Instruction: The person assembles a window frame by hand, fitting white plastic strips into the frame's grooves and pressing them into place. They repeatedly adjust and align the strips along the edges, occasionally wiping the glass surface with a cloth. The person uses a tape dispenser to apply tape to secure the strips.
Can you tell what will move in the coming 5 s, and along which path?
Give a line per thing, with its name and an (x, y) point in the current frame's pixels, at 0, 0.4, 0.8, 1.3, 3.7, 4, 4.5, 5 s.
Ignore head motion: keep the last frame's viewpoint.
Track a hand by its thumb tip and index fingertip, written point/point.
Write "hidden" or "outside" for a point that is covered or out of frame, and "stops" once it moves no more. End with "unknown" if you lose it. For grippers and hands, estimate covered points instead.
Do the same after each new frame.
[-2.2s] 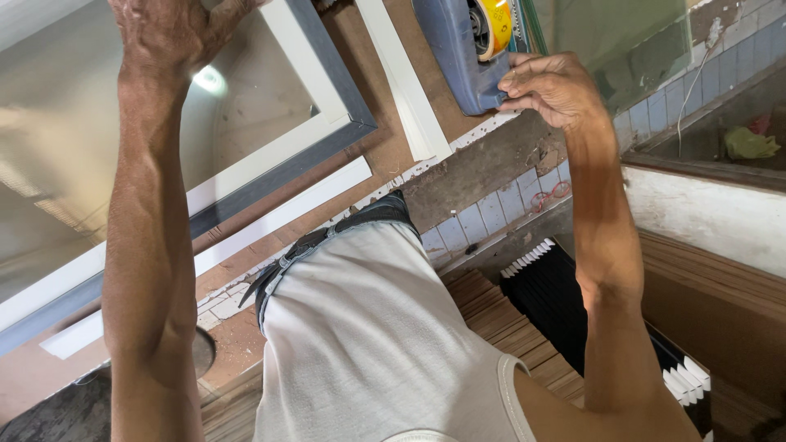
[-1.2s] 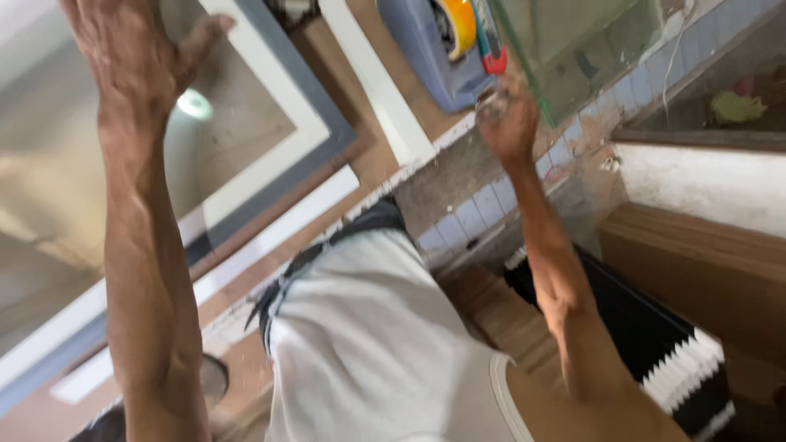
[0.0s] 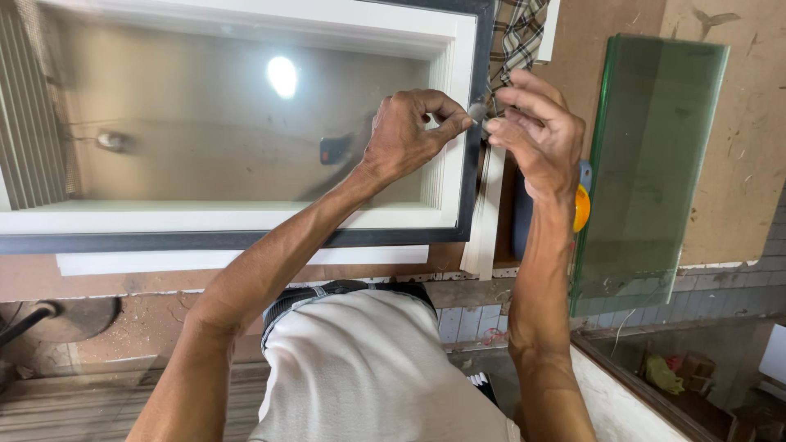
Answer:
short piece of clear tape: (478, 114) (536, 4) outside (467, 0) hidden hidden hidden hidden
short piece of clear tape: hidden hidden hidden hidden hidden (584, 257) (567, 262) (559, 303)
left hand: (468, 122)/(461, 124) (453, 76)/(452, 22) (457, 75)/(452, 30) (461, 77)/(454, 27) (506, 193)/(518, 147) (504, 254)/(509, 217) (494, 304)/(497, 267) (520, 290)/(526, 263)
right hand: (498, 126)/(506, 96) (549, 3)/outside (514, 1)/outside outside (579, 237)/(574, 232) (581, 256)/(583, 249) (559, 262)/(567, 251) (550, 305)/(543, 281)

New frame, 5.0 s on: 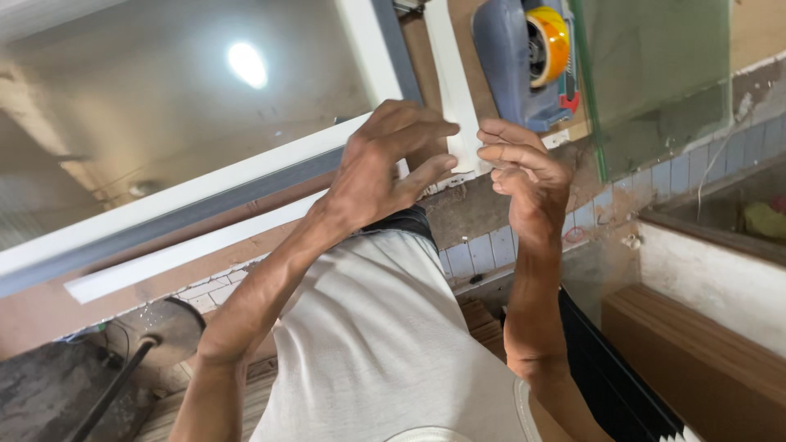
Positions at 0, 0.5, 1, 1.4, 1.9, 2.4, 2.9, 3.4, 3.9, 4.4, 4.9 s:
short piece of clear tape: (490, 166) (327, 143) (321, 102) (348, 115) (332, 109) (336, 107) (354, 105) (374, 102) (395, 99) stops
short piece of clear tape: hidden hidden hidden hidden hidden hidden hidden hidden hidden (548, 120) (550, 155)
yellow-orange tape roll: (548, 47) (548, 47) (548, 47) (548, 47) (548, 47) (548, 47) (548, 47) (548, 47) (548, 47) (534, 56) (514, 38)
left hand: (447, 168)/(446, 136) (385, 123)/(380, 115) (364, 90)/(372, 66) (358, 113)/(374, 87) (357, 118)/(380, 86) (364, 116)/(382, 117) (372, 111)/(377, 109) (383, 109)/(373, 92) (399, 124)/(379, 103) (400, 187)/(388, 177) (421, 213)/(416, 199)
right hand: (503, 179)/(486, 154) (442, 152)/(439, 89) (416, 115)/(412, 107) (418, 146)/(410, 131) (409, 145)/(398, 130) (412, 142)/(399, 129) (481, 189)/(480, 168) (576, 119)/(581, 106) (543, 102)/(539, 99) (546, 133)/(549, 123) (539, 170)/(539, 155)

